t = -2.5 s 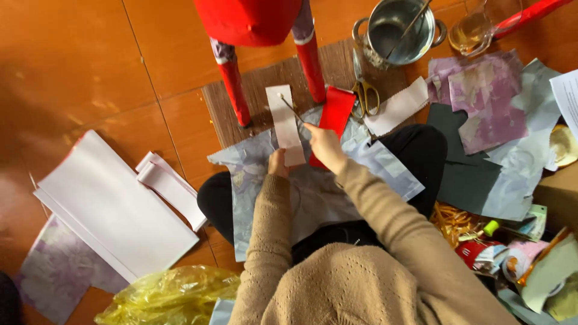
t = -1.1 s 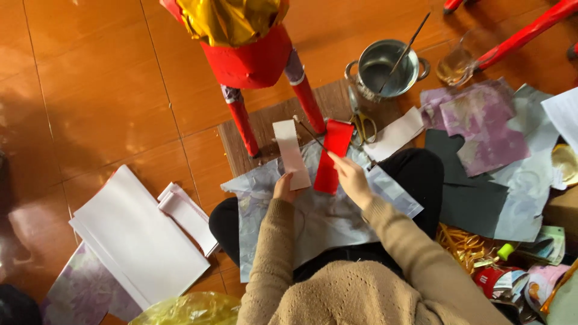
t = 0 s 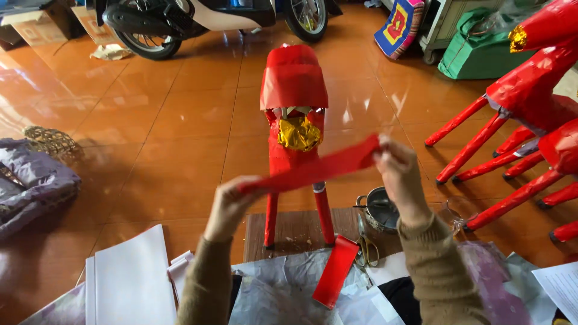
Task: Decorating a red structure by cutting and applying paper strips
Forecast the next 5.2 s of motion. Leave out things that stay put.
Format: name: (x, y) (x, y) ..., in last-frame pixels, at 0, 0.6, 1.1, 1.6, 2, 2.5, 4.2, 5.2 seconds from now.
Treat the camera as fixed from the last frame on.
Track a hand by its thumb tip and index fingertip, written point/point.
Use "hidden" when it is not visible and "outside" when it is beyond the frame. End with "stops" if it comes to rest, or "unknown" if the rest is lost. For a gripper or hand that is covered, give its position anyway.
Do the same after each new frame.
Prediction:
red paper horse figure: (294, 126) (293, 124) (290, 122) (289, 124) (287, 122) (288, 124) (290, 172) (290, 172)
red paper strip with white back: (312, 170) (292, 108) (288, 110) (289, 111) (289, 114) (292, 115) hidden hidden
stack of red strips with white backs: (336, 272) (336, 272) (336, 272) (336, 272) (336, 272) (336, 272) (336, 272) (353, 273)
left hand: (266, 190)/(266, 182) (240, 98)/(254, 113) (246, 94)/(259, 100) (245, 104)/(253, 104) (255, 102)/(262, 96) (279, 101)/(262, 94) unknown
right hand: (372, 155)/(365, 153) (334, 90)/(327, 101) (326, 99)/(318, 109) (328, 92)/(318, 104) (324, 100)/(315, 102) (320, 102)/(318, 91) unknown

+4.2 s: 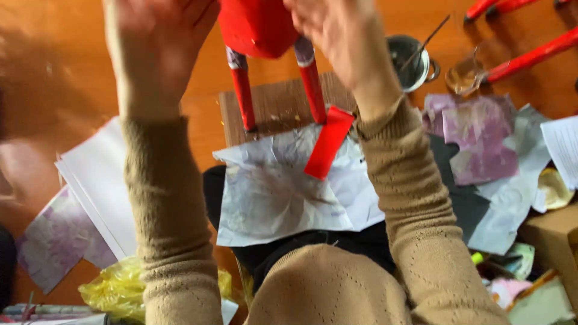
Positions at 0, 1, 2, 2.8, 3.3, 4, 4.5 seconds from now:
thin glue brush: (375, 74) (375, 74) (415, 74) (335, 149) (296, 130) (325, 173) (300, 121)
stack of red strips with white backs: (329, 143) (348, 150) (333, 153) stops

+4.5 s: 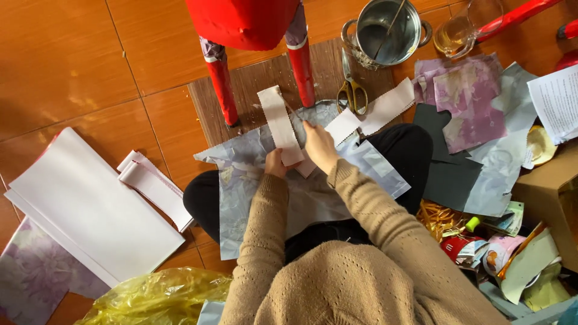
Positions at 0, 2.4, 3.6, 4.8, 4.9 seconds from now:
red paper horse figure: (246, 23) (246, 23) outside outside outside
thin glue brush: (294, 113) (393, 66) stops
red paper strip with white back: (280, 125) (275, 102) outside outside outside
left hand: (282, 144)/(277, 148) (288, 109)/(294, 83) outside outside outside
right hand: (308, 137)/(302, 124) (338, 114)/(336, 108) outside outside outside

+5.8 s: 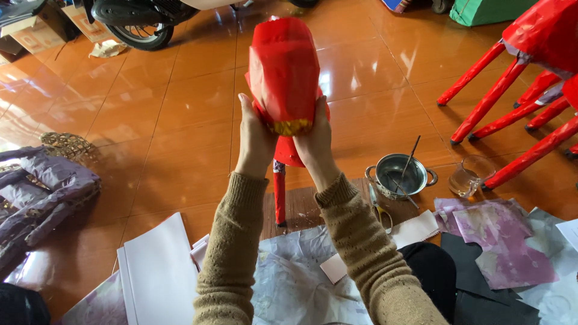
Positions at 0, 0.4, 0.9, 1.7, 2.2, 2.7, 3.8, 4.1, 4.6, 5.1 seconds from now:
red paper horse figure: (287, 97) (289, 97) (286, 103) (287, 121) (250, 146) (238, 177) (246, 173) stops
left hand: (243, 87)/(269, 83) (250, 100)/(263, 90) (247, 103)/(282, 90) (323, 166)/(314, 158) (236, 184)/(236, 178) (225, 208)/(234, 200) (233, 224)/(230, 214) (238, 232)/(221, 217) (237, 234)/(232, 230) (311, 258)/(311, 257)
right hand: (318, 98)/(307, 90) (302, 107)/(322, 82) (314, 108)/(321, 82) (319, 190)/(323, 171) (314, 236)/(310, 221) (336, 242)/(335, 235) (308, 231)/(315, 225) (304, 225)/(313, 224) (306, 222)/(314, 222) (401, 200)/(400, 196)

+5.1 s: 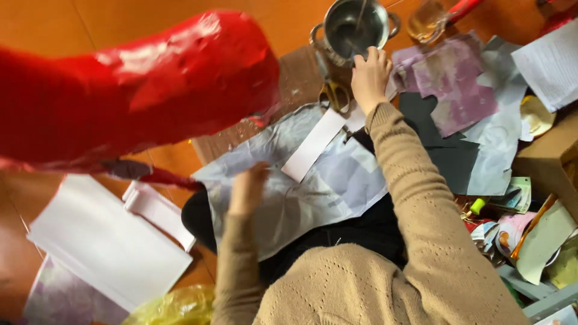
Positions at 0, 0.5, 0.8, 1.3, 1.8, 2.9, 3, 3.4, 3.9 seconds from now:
thin glue brush: (359, 56) (343, 60) (331, 109) (311, 129) (318, 126) (313, 192) (323, 176) (336, 58) (325, 88)
red paper strip with white back: hidden hidden (292, 133) (298, 136) (297, 138) (283, 136) (281, 135) (282, 138) (214, 166)
left hand: (265, 170)/(264, 168) (293, 157)/(286, 157) (282, 152)/(281, 154) (293, 157)/(286, 154) (291, 157)/(287, 154) (278, 150)/(281, 147) (277, 149)/(281, 145) (268, 143)/(275, 144) (197, 198)/(213, 195)
right hand: (355, 68)/(354, 62) (357, 92)/(352, 85) (349, 134)/(342, 125) (328, 154)/(322, 137) (329, 149)/(323, 132) (335, 207)/(323, 195) (345, 192)/(334, 182) (343, 91)/(345, 75) (204, 173)/(205, 169)

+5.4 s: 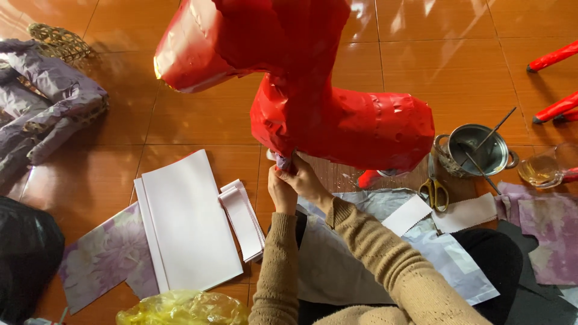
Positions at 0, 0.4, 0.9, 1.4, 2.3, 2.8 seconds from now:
red paper strip with white back: (278, 159) (252, 165) (289, 180) (289, 157) (280, 159) (279, 158)
left hand: (289, 169)/(284, 167) (249, 169)/(241, 171) (296, 187)/(290, 181) (295, 157)/(281, 155) (295, 165)/(275, 146) (274, 148)/(275, 145)
right hand: (272, 172)/(278, 150) (276, 169)/(280, 148) (291, 181)/(296, 172) (302, 160)/(302, 160) (269, 155)/(283, 163) (272, 156)/(276, 150)

